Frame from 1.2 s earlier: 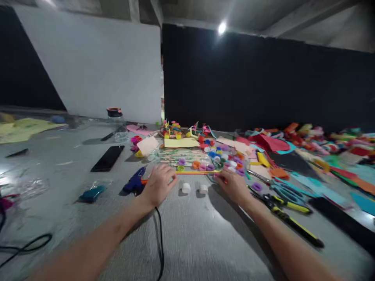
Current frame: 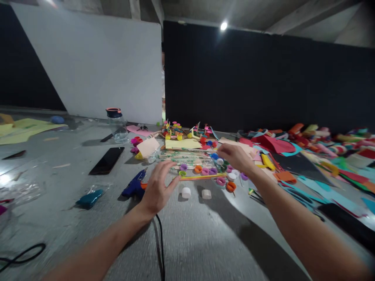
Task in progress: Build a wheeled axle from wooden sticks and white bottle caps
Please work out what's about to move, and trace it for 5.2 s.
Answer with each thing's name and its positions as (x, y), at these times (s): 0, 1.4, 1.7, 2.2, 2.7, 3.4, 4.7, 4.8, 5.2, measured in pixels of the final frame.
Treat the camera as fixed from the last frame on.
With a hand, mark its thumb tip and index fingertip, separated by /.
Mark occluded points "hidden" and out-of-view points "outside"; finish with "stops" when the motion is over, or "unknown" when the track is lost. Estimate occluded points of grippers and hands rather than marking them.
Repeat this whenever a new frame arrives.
wooden stick: hidden (203, 182) (206, 187) (198, 186) (188, 162) (187, 163) (222, 167) (223, 166) (220, 172)
clear green-printed wrapper: hidden (214, 185) (216, 189) (205, 188) (227, 151) hidden hidden hidden hidden
wooden stick: hidden hidden hidden hidden hidden (186, 162) (193, 158) hidden hidden
left hand: (178, 175)/(178, 164) (182, 175)/(177, 185) (185, 181)/(180, 193) (182, 183)/(173, 193) (171, 166)/(169, 168) (172, 169)/(170, 178) (194, 164)/(192, 158) (204, 165)/(201, 164) (218, 182)/(217, 194)
right hand: (215, 153)/(218, 154) (231, 191)/(231, 203) (234, 194)/(235, 204) (224, 190)/(223, 200) (241, 151)/(242, 149) (203, 160)/(204, 156) (226, 156)/(223, 161) (226, 155)/(223, 162) (223, 155)/(221, 167)

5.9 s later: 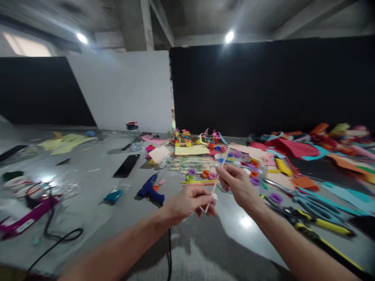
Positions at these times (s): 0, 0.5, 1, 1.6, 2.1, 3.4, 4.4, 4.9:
wooden stick: (217, 180) (152, 156) (202, 161) (199, 170) (200, 173) (202, 175) (204, 177) (207, 179)
yellow and black pliers: (299, 220) (299, 220) (297, 215) (300, 226) (290, 222) (214, 201) (213, 204) (214, 205)
left hand: (215, 198)/(212, 206) (159, 188)/(160, 189) (210, 194)/(206, 195) (202, 194)/(203, 199) (200, 196)/(199, 203) (193, 192)/(198, 200) (197, 195)/(200, 201) (198, 195)/(201, 204)
right hand: (214, 166)/(221, 181) (190, 198)/(189, 197) (303, 230)/(303, 215) (329, 245)/(315, 225) (309, 240)/(298, 218) (231, 223)/(218, 205) (230, 226)/(216, 211) (231, 228)/(218, 212)

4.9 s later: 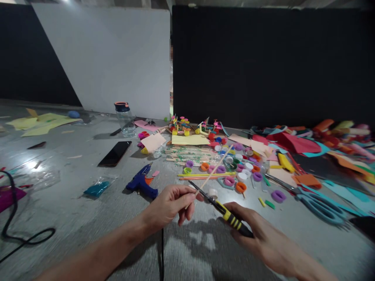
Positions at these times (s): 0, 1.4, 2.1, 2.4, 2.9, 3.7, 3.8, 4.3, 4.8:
left hand: (201, 194)/(203, 203) (199, 195)/(199, 203) (200, 196)/(199, 202) (200, 199)/(196, 209) (200, 198)/(196, 210) (200, 200)/(199, 213) (199, 200)/(199, 215) (200, 202)/(199, 211) (199, 200)/(200, 212)
right hand: (236, 231)/(220, 211) (237, 228)/(224, 213) (238, 229)/(226, 217) (236, 229)/(225, 217) (236, 231)/(225, 218) (238, 235)/(224, 220) (239, 237)/(225, 223) (241, 240)/(230, 228) (236, 235)/(223, 216)

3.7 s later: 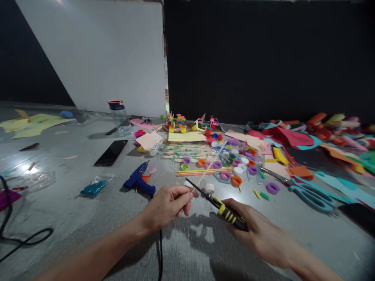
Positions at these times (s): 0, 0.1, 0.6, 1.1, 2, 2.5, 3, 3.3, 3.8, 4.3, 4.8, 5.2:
wooden stick: (207, 170) (207, 171) (209, 172) (210, 167) (211, 173) (203, 159) (200, 197) (199, 198) (206, 190) (209, 182) (206, 187) (203, 191)
yellow and black pliers: (220, 207) (220, 209) (219, 210) (220, 208) (221, 211) (236, 218) (238, 237) stops
short wooden stick piece: hidden hidden hidden hidden hidden hidden hidden hidden (195, 194) (195, 203) (196, 214) (198, 215)
left hand: (196, 194)/(196, 207) (195, 194)/(195, 209) (196, 196)/(195, 205) (195, 195)/(196, 206) (200, 197)/(198, 210) (191, 185)/(191, 196) (197, 200)/(195, 211) (196, 201)/(193, 213) (200, 195)/(201, 207) (204, 206)/(201, 216) (205, 205)/(201, 221) (208, 209)/(204, 223)
right hand: (233, 226)/(220, 213) (234, 228)/(221, 215) (236, 231)/(226, 220) (232, 226)/(219, 209) (234, 230)/(220, 215) (255, 237)/(241, 210) (207, 201)/(204, 203) (207, 201)/(206, 208) (211, 190)/(208, 198) (198, 224)/(192, 227) (201, 193)/(204, 201) (198, 198)/(203, 203)

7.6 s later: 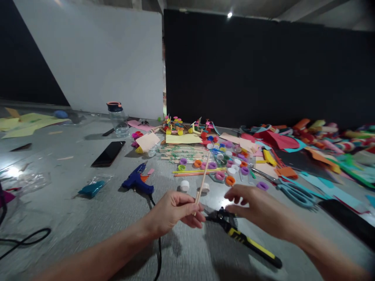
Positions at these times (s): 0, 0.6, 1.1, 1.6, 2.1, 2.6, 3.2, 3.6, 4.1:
wooden stick: (203, 183) (209, 178) (210, 188) (209, 190) (209, 190) (211, 189) (210, 187) (210, 186) (212, 189)
yellow and black pliers: (232, 227) (242, 217) (240, 219) (235, 217) (234, 217) stops
left hand: (206, 206)/(204, 213) (208, 213)/(209, 220) (209, 216)/(208, 226) (208, 213)/(208, 222) (209, 214)/(209, 225) (209, 211)/(206, 216) (209, 210)/(204, 218) stops
right hand: (228, 210)/(225, 204) (263, 240)/(239, 212) (258, 242)/(234, 210) (247, 237)/(229, 211) (247, 235)/(229, 220) (250, 236)/(229, 217) (243, 235)/(229, 220) (240, 233)/(230, 220) (245, 238)/(232, 219)

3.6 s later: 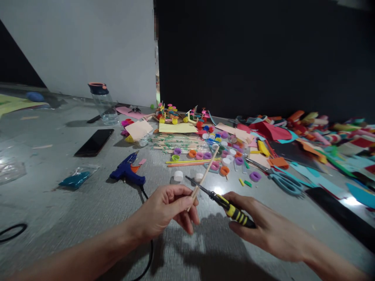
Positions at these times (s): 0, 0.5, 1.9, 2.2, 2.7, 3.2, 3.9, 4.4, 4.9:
wooden stick: (204, 176) (206, 180) (200, 181) (202, 194) (197, 186) (201, 189) (198, 206) (204, 198) (203, 192)
yellow and black pliers: (227, 208) (227, 210) (240, 209) stops
short wooden stick piece: (192, 196) (194, 199) (189, 185) (192, 189) (190, 192) (193, 200) hidden hidden (193, 204)
short wooden stick piece: hidden hidden (191, 184) (194, 189) (192, 192) (195, 200) hidden hidden (195, 205)
left hand: (201, 199)/(198, 208) (203, 201)/(198, 211) (194, 189)/(192, 199) (199, 193)/(196, 201) (199, 196)/(197, 202) (202, 205)/(202, 213) (191, 213)/(188, 224) (199, 211)/(198, 225) (202, 212)/(202, 217)
right hand: (233, 223)/(223, 210) (237, 226)/(225, 208) (206, 180)/(203, 185) (201, 204)/(194, 207) (200, 212)/(188, 209) (193, 197)/(196, 205) (192, 211)/(192, 219) (192, 205)/(198, 212) (193, 201)/(197, 209)

